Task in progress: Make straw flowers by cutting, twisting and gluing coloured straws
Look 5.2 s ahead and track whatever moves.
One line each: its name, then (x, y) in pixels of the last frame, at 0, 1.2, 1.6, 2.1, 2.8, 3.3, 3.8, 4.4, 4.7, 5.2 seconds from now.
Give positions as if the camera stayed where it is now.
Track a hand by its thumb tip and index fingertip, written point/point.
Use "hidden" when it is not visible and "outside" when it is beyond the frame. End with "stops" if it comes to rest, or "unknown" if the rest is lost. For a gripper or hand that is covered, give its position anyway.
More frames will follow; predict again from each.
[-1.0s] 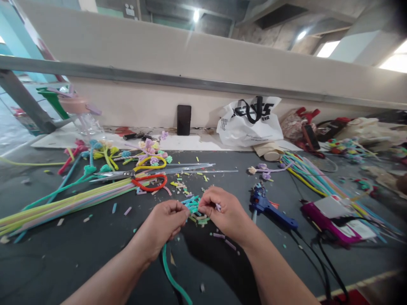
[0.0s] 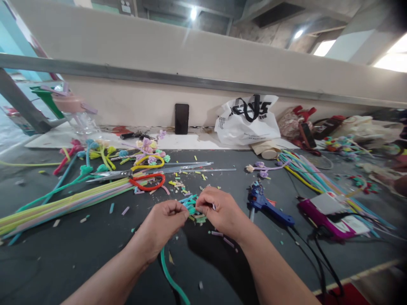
teal straw flower with long stem: (191, 210) (193, 208) (190, 209) (193, 205) (194, 210) (195, 209) (198, 210) (197, 212) (199, 215) (196, 205)
left hand: (191, 211)/(188, 218) (191, 209)/(187, 216) (190, 210)/(188, 218) (190, 209)/(186, 219) (190, 217)/(186, 219) (189, 211)/(189, 216) (193, 216)/(189, 221) (195, 219)/(190, 226) (196, 223)/(192, 227) (201, 213)/(195, 223)
right hand: (199, 205)/(199, 212) (203, 198)/(202, 202) (195, 206)/(194, 206) (212, 190)/(201, 189) (205, 206)/(196, 198) (203, 208)/(199, 204) (206, 212)/(197, 200) (206, 208)/(198, 197) (205, 214)/(198, 207) (197, 197)/(198, 200)

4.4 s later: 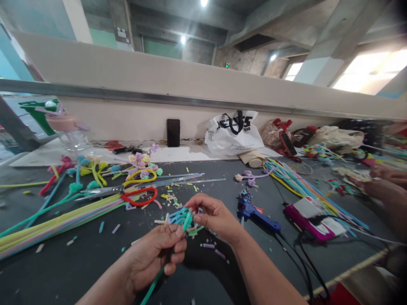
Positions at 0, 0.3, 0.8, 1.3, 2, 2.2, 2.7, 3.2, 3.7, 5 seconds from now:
teal straw flower with long stem: (186, 224) (189, 227) (186, 217) (181, 217) (183, 216) (182, 214) (188, 219) (185, 214) stops
blue hot glue gun: (252, 211) (252, 211) (252, 211) (252, 211) (248, 211) (246, 208) (241, 229) (221, 255) (219, 256) hidden
left hand: (185, 231)/(180, 238) (185, 235)/(182, 240) (190, 225)/(185, 235) (189, 224)/(184, 239) (187, 224)/(181, 237) (186, 223)/(181, 234) (192, 226)/(186, 237) (187, 223)/(183, 232) stops
right hand: (194, 219)/(187, 209) (194, 225)/(187, 219) (187, 208)/(188, 212) (187, 205)/(184, 212) (260, 220)/(253, 201) (259, 222)/(254, 205) (237, 236)/(236, 225) (217, 257)/(210, 247) (210, 256)/(210, 255) unknown

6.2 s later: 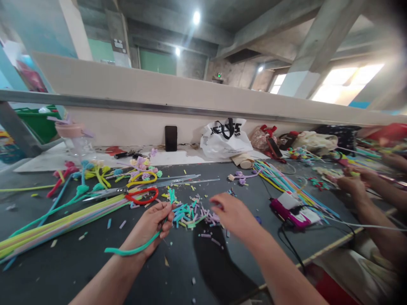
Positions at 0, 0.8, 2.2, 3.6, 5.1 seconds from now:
teal straw flower with long stem: (172, 199) (178, 201) (182, 210) (183, 211) (181, 206)
left hand: (173, 205)/(172, 210) (180, 207)/(175, 216) (184, 214)/(180, 225) (183, 216)/(181, 225) (178, 211)/(178, 212)
right hand: (217, 206)/(212, 203) (196, 201)/(189, 203) (190, 204)/(189, 207) (189, 204)/(188, 202) (187, 197)/(185, 194)

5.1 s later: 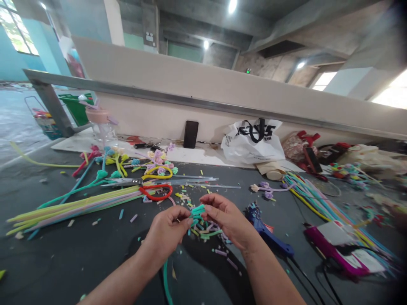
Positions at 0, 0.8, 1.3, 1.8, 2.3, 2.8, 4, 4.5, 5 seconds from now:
teal straw flower with long stem: (196, 214) (195, 216) (198, 213) (204, 205) (194, 204) (201, 223) (197, 225) (196, 216) (191, 219)
left hand: (193, 219)/(191, 220) (192, 221)/(193, 224) (195, 218)/(195, 227) (191, 214)/(188, 208) (198, 217)/(194, 220) (198, 229)/(194, 240) (197, 223)/(195, 241) (195, 222)/(195, 233) (188, 224)/(183, 233)
right hand: (205, 206)/(203, 201) (200, 214)/(199, 203) (200, 222)/(194, 217) (203, 212)/(205, 214) (198, 216)/(199, 212) (205, 216)/(203, 212) (200, 219)/(200, 216) (217, 195)/(210, 194) (247, 222)/(238, 217)

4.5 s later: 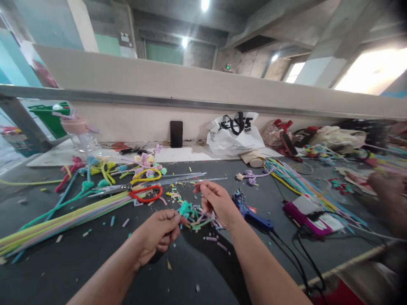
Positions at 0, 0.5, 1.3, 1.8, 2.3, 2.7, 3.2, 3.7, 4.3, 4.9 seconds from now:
teal straw flower with long stem: (184, 209) (180, 213) (176, 207) (182, 209) (182, 208) (182, 208) (182, 208) (181, 209) (170, 201) (173, 202)
blue hot glue gun: (248, 213) (248, 213) (248, 213) (244, 211) (233, 225) (218, 245) (217, 243) (221, 244) (244, 217) (244, 216)
left hand: (183, 215)/(185, 224) (177, 218)/(174, 227) (178, 213)/(174, 222) (183, 215)/(181, 224) (184, 213)/(178, 224) (182, 213)/(179, 224) (183, 214)/(179, 225) (182, 215)/(178, 225) (173, 206)/(170, 216) (177, 208)/(173, 216)
right hand: (201, 187)/(196, 187) (230, 207)/(222, 204) (209, 205)/(201, 201) (255, 221)/(251, 204) unknown

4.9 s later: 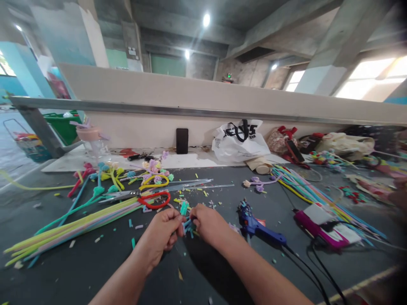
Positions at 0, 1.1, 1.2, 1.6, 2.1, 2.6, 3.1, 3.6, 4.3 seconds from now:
teal straw flower with long stem: (184, 209) (192, 220) (192, 221) (193, 222) (193, 221) (193, 218) (193, 219) (190, 216) (187, 211)
left hand: (187, 215)/(183, 223) (189, 226)/(187, 238) stops
right hand: (197, 220)/(191, 220) (201, 218)/(198, 220) (201, 218)/(198, 220) (199, 218)/(198, 220) (199, 219)/(197, 213) (198, 221)/(196, 210) (197, 223)/(194, 212) (201, 220)/(198, 221) (200, 216)/(197, 219)

